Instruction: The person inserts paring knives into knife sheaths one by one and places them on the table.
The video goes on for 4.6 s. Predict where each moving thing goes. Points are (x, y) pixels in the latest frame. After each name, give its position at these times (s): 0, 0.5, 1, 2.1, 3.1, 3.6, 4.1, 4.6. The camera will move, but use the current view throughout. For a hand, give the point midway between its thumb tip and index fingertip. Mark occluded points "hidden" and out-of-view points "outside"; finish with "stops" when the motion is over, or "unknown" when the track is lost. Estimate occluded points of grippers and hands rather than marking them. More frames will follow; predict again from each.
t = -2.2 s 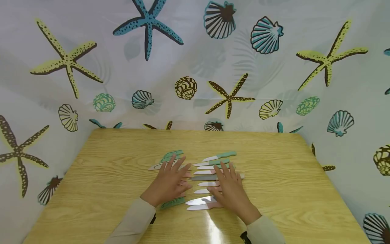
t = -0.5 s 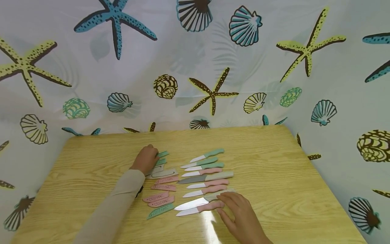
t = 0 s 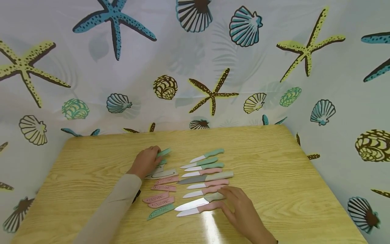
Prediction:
green knife sheath: (163, 153) (167, 165) (165, 182) (169, 189) (168, 189) (169, 191) (171, 194) (173, 196)
green-handled paring knife: (206, 155) (206, 155) (205, 156) (204, 155) (216, 158) (211, 185) (206, 192) (207, 194)
left hand: (164, 153) (167, 165) (165, 181) (170, 186) (167, 187) (168, 189) (170, 190) (171, 193)
right hand: (219, 194) (212, 159) (212, 150) (209, 155) (219, 158) (216, 183) (213, 190) (213, 191)

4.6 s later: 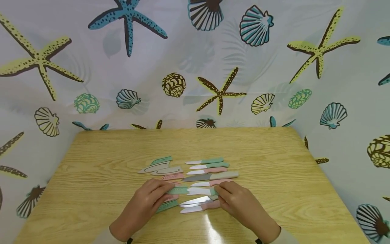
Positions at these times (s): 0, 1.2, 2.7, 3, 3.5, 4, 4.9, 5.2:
green knife sheath: (177, 191) (189, 194) (243, 161) stops
green-handled paring knife: (211, 192) (202, 194) (246, 172) stops
left hand: (176, 188) (185, 192) (171, 177) (174, 178) (168, 168) (164, 155) stops
right hand: (217, 189) (207, 193) (246, 176) (247, 177) (247, 171) (248, 180) (238, 205) (236, 205)

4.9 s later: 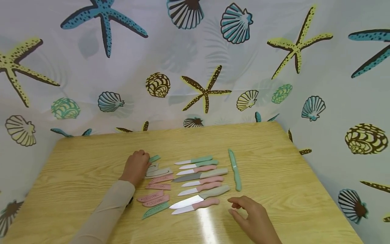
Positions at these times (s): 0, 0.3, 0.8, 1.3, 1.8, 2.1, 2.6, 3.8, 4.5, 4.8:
green knife sheath: (154, 159) (153, 158) (146, 152) (151, 165) (156, 173) (158, 176) (157, 176) (156, 181) (158, 181) (160, 178)
green-handled paring knife: (197, 165) (197, 165) (197, 165) (197, 165) (197, 165) (197, 165) hidden (199, 164) (199, 168) (197, 175)
left hand: (153, 160) (151, 158) (148, 153) (153, 163) (157, 170) (159, 172) (159, 174) stops
right hand: (228, 201) (226, 202) (220, 196) (213, 165) (205, 160) (201, 160) unknown

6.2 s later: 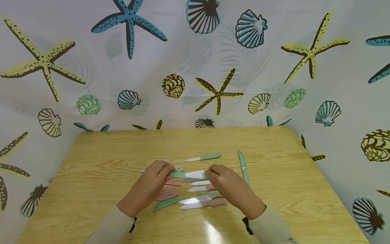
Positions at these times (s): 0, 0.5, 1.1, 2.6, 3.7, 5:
green knife sheath: (177, 174) (186, 180) (187, 181) (249, 159) stops
green-handled paring knife: (204, 175) (199, 181) (201, 185) (252, 170) stops
left hand: (176, 172) (183, 177) (184, 176) (171, 198) (155, 162) (153, 161)
right hand: (208, 174) (202, 178) (205, 182) (251, 173) (233, 177) (231, 190)

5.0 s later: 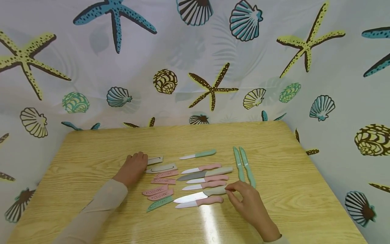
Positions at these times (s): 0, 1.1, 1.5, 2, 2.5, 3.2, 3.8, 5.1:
beige knife sheath: (153, 161) (161, 165) (165, 168) (163, 167) (163, 167) (163, 168) (163, 167) (166, 171)
large beige-handled knife: (205, 174) (205, 174) (205, 174) (205, 174) (205, 173) (210, 172) (213, 171) (213, 179)
right hand: (226, 188) (219, 172) (216, 169) (212, 171) (206, 178) (215, 170) (220, 173) (218, 179)

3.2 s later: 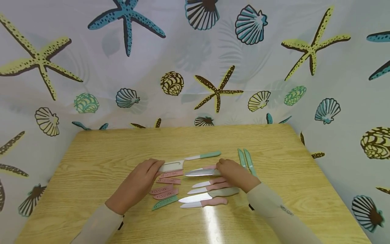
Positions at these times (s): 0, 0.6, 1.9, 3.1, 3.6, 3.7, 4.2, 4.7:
beige knife sheath: (170, 166) (170, 165) (172, 169) (190, 182) (189, 184) (189, 184) (204, 168) (253, 150)
large beige-handled knife: (215, 172) (218, 171) (217, 178) (206, 182) (205, 187) (205, 188) (220, 177) (261, 166)
left hand: (166, 165) (165, 165) (168, 169) (184, 180) (184, 180) (184, 181) (169, 164) (163, 162)
right hand: (219, 171) (224, 173) (223, 179) (207, 190) (207, 188) (207, 187) (223, 177) (259, 168)

